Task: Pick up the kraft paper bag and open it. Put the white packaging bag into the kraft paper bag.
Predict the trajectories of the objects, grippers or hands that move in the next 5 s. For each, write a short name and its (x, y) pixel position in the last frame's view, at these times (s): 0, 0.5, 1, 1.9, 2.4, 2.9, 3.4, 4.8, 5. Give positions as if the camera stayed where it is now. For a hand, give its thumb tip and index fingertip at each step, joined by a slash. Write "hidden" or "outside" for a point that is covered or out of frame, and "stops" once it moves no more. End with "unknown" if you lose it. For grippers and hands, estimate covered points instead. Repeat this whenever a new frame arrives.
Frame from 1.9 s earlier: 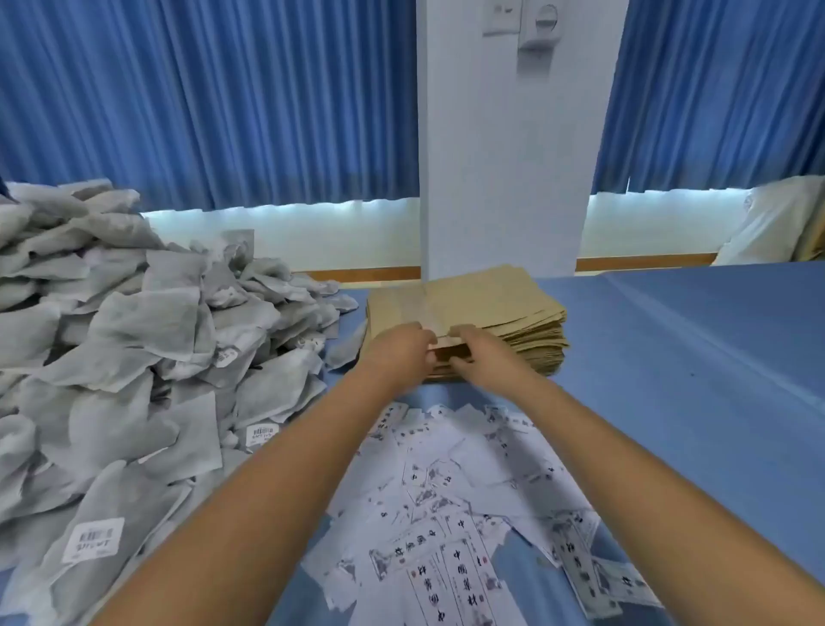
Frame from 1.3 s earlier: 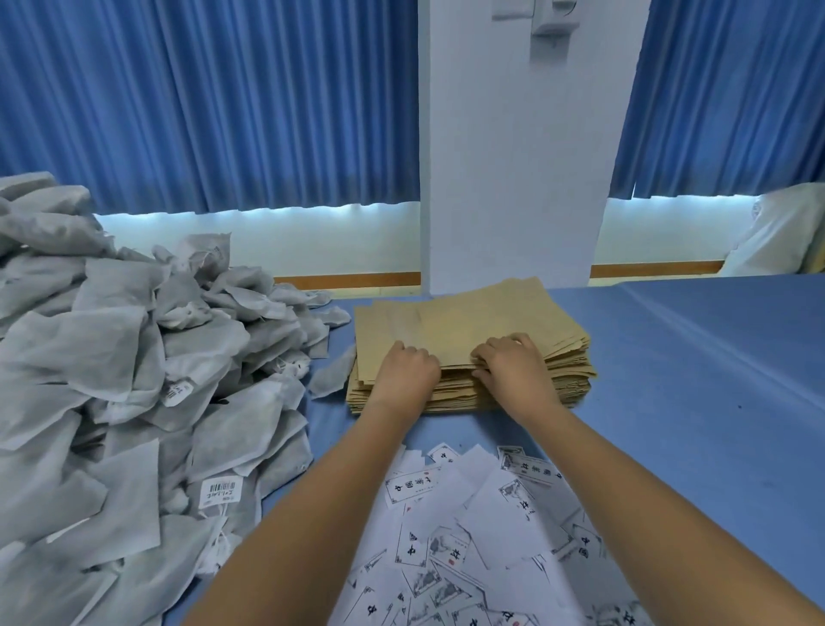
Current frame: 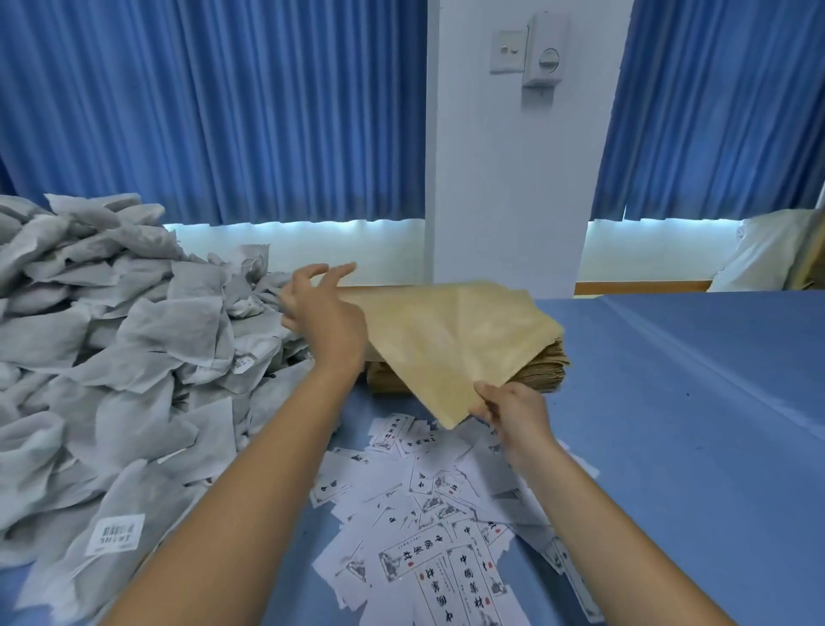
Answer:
kraft paper bag: (445, 343) (442, 379) (440, 378) (411, 390) (398, 382) (424, 368) (465, 348) (488, 341) (480, 344)
white sachet bundle: (277, 394) (277, 394) (277, 394) (277, 394) (277, 394) (299, 387) (364, 416) (408, 396) (429, 399)
left hand: (329, 315)/(357, 270) (438, 438)/(439, 419) (425, 442)/(437, 421) (421, 450)/(424, 443) (337, 418)/(365, 399) (330, 431)/(305, 383) (379, 445)/(360, 394) (389, 386)/(402, 368) (420, 428)/(437, 381)
right hand: (476, 388)/(488, 397) (439, 438)/(425, 433) (440, 441)/(424, 435) (435, 436)/(436, 447) (462, 438)/(430, 414) (462, 413)/(454, 403) (483, 402)/(483, 384) (468, 394)/(465, 378) (461, 398)/(461, 378)

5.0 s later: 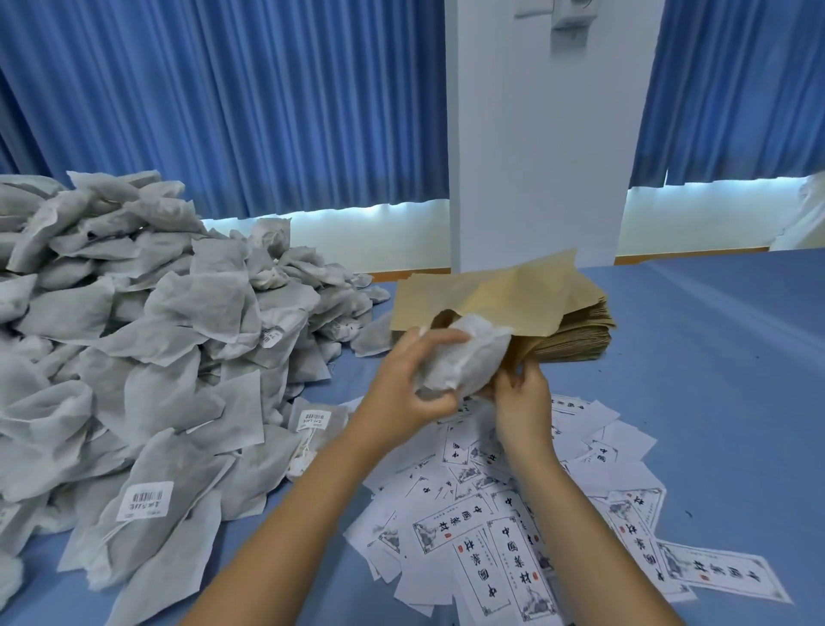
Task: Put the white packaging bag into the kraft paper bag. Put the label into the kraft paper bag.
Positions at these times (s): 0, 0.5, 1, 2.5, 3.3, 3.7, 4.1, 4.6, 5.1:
kraft paper bag: (516, 303) (490, 299) (478, 300) (411, 314) (463, 331) (454, 310) (454, 327) (437, 319) (457, 330)
white sachet bundle: (462, 358) (431, 389) hidden hidden (445, 335) hidden hidden hidden hidden
white sachet with barcode: (313, 436) (313, 436) (313, 436) (313, 436) (337, 381) (500, 344) (477, 347) (455, 350) (437, 352)
left hand: (453, 391)/(471, 338) (457, 329)/(457, 341) (442, 303)/(443, 302) (420, 306)/(417, 307) (347, 397)/(322, 357) (491, 336)/(500, 290) (440, 345)/(442, 335) (439, 358)/(443, 357) (415, 447)/(412, 425)
right hand: (497, 361)/(496, 341) (494, 389)/(489, 321) (469, 379)/(467, 323) (426, 386)/(410, 370) (481, 379)/(472, 369) (483, 380)/(467, 371) (475, 372)/(458, 362) (482, 382)/(465, 364) (485, 377)/(476, 368)

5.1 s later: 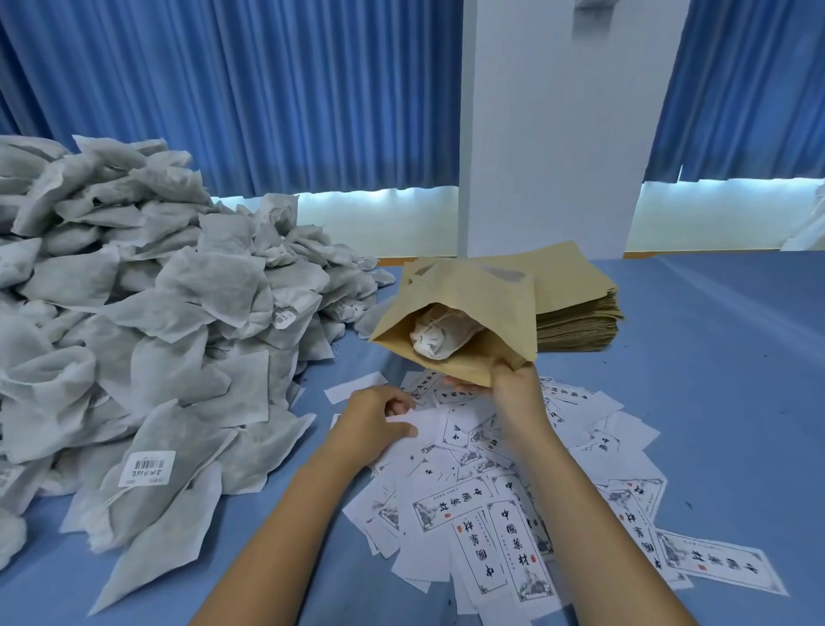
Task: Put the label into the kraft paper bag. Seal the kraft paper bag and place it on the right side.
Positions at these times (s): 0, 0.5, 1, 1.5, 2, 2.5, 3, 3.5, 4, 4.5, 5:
kraft paper bag: (464, 314) (461, 312) (444, 314) (433, 318) (426, 326) (432, 323) (429, 328) (441, 326) (447, 330) (460, 330) (476, 329)
white paper label: (415, 426) (465, 349) (449, 338) (449, 369) hidden hidden hidden hidden hidden hidden hidden
left hand: (416, 429)/(414, 407) (439, 348)/(437, 353) (438, 345)/(458, 330) (433, 347)/(441, 340) (423, 358)/(420, 336) (406, 366)/(424, 348) (445, 353)/(458, 362) (427, 362)/(419, 366) (438, 368)/(424, 366) (439, 370)/(427, 371) (434, 375)/(431, 376)
right hand: (490, 362)/(481, 353) (482, 372)/(471, 346) (471, 372)/(458, 355) (466, 369)/(457, 347) (459, 384)/(451, 377) (461, 360)/(441, 348) (484, 344)/(467, 337) (502, 368)/(504, 367) (485, 369)/(487, 365) (466, 371)/(469, 366) (465, 370)/(467, 369)

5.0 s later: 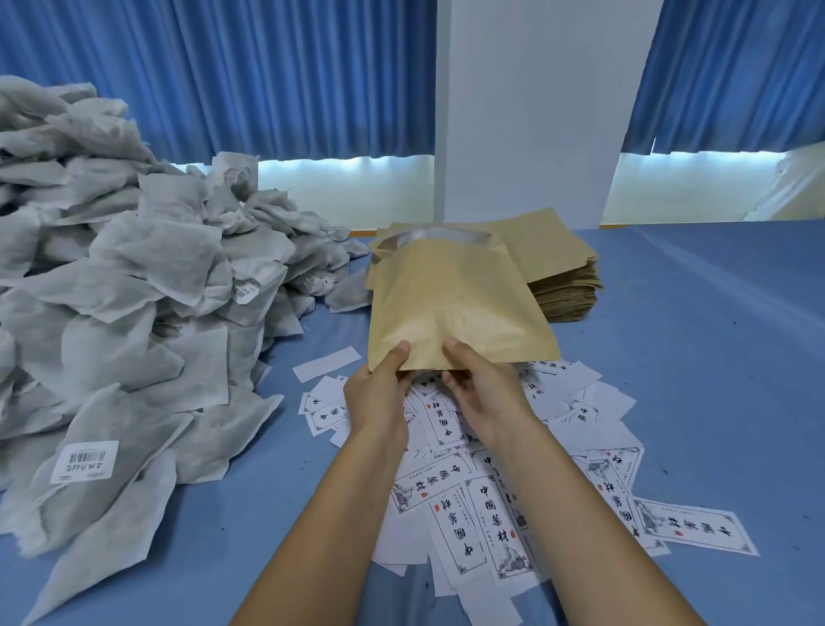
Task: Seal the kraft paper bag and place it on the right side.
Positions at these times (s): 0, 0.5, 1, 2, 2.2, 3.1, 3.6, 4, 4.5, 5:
kraft paper bag: (454, 299) (461, 303) (454, 301) (437, 303) (439, 303) (451, 300) (461, 301) (449, 298) (473, 284) (700, 297)
left hand: (410, 348)/(407, 350) (421, 347)/(418, 347) (405, 343)/(401, 347) (417, 347)/(403, 341) (419, 348)/(405, 342) (415, 346)/(411, 354) (430, 351)/(423, 354) (411, 341)/(402, 345) (432, 286)/(458, 273) (694, 305)/(717, 326)
right hand: (443, 342)/(445, 342) (436, 350)/(438, 349) (451, 347)/(462, 343) (453, 343)/(458, 340) (451, 347)/(456, 344) (438, 352)/(443, 350) (435, 357)/(439, 362) (462, 345)/(465, 341) (556, 338)/(549, 325) outside

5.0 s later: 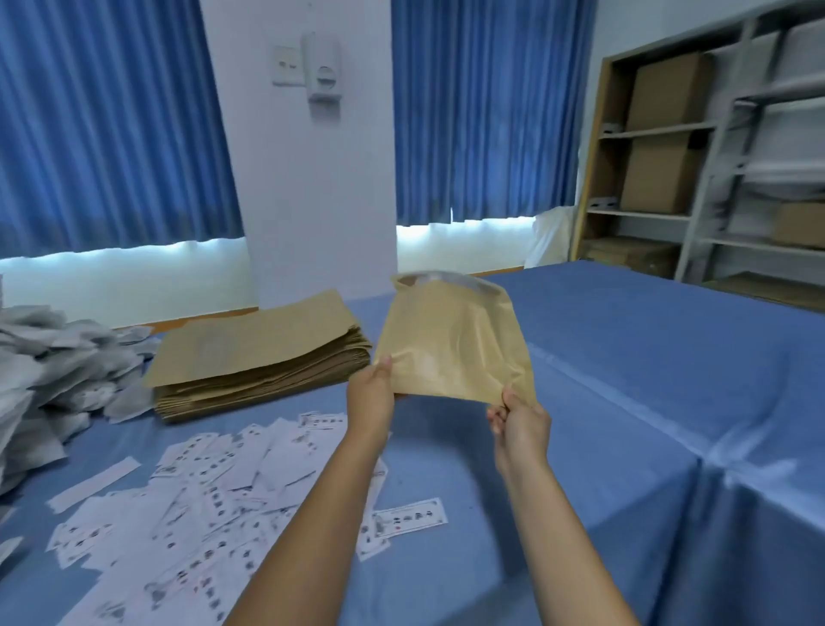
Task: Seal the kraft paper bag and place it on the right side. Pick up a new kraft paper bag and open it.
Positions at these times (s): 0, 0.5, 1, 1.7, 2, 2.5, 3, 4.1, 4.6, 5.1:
kraft paper bag: (451, 338) (594, 329) (641, 318) (641, 318) hidden hidden hidden hidden hidden hidden
kraft paper bag: (255, 339) (255, 339) (255, 339) (282, 341) (215, 371) (164, 372) (175, 365) (160, 381) (182, 373) (211, 360)
left hand: (386, 357)/(403, 368) (549, 350)/(548, 342) (411, 336)/(397, 300) (246, 404)/(262, 389) (191, 462)/(198, 432) (168, 452)/(177, 435) (152, 449)/(157, 445) (106, 454)/(141, 416) (74, 440)/(62, 421) outside
right hand: (506, 391)/(504, 395) (646, 361)/(638, 350) (512, 400)/(505, 396) (331, 352)/(322, 359) (228, 420)/(231, 413) (188, 435)/(183, 427) (173, 427)/(171, 412) (219, 442)/(202, 426) (243, 441)/(222, 415) (248, 425)/(239, 405)

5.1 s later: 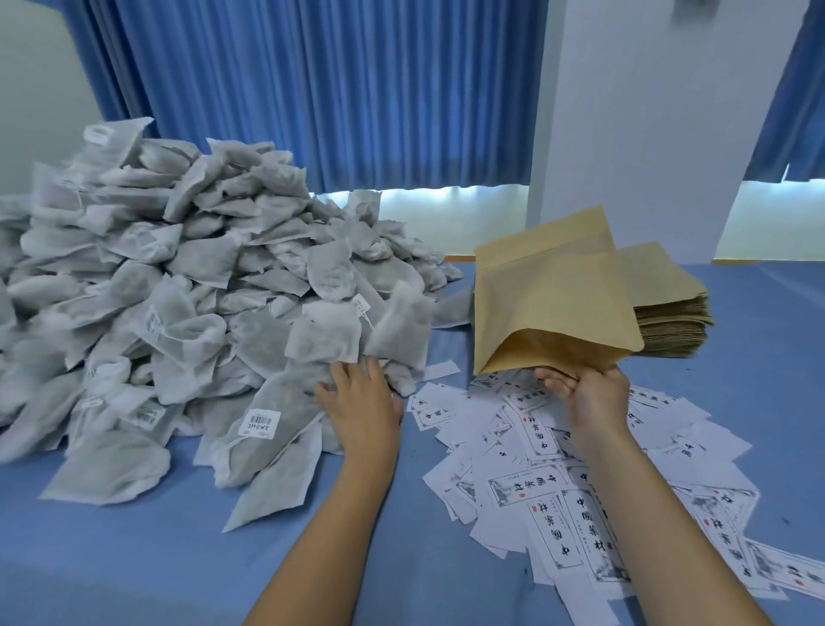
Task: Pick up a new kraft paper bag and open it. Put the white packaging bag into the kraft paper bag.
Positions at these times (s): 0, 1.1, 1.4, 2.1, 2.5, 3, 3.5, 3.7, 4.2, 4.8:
kraft paper bag: (552, 294) (537, 290) (511, 312) (581, 305) (568, 307) (517, 303) (534, 296) (556, 301) stops
white sachet: (338, 419) (546, 335) (523, 350) (573, 335) hidden hidden hidden hidden hidden hidden
white sachet: hidden (424, 360) (424, 360) (452, 329) (606, 343) (559, 327) (517, 312) (542, 303) (545, 306) hidden
white sachet with barcode: hidden (377, 319) (377, 319) (377, 319) (377, 319) (377, 319) (377, 319) (375, 324) (441, 339) (547, 356)
left hand: (383, 400)/(368, 376) (533, 296)/(532, 302) (514, 316)/(489, 306) (451, 343)/(439, 328) (563, 350)/(592, 326) (522, 322)/(517, 311) (446, 347)/(448, 340) (416, 392)/(407, 323) (440, 358)/(425, 334) (581, 391)/(591, 377)
right hand: (578, 371)/(570, 347) (552, 365)/(534, 356) (537, 370)/(522, 359) (581, 353)/(569, 350) (570, 352)/(564, 339) (538, 359)/(526, 342) (561, 348)/(549, 323) (578, 347)/(568, 332) (580, 350)/(573, 333) (549, 357)/(557, 340)

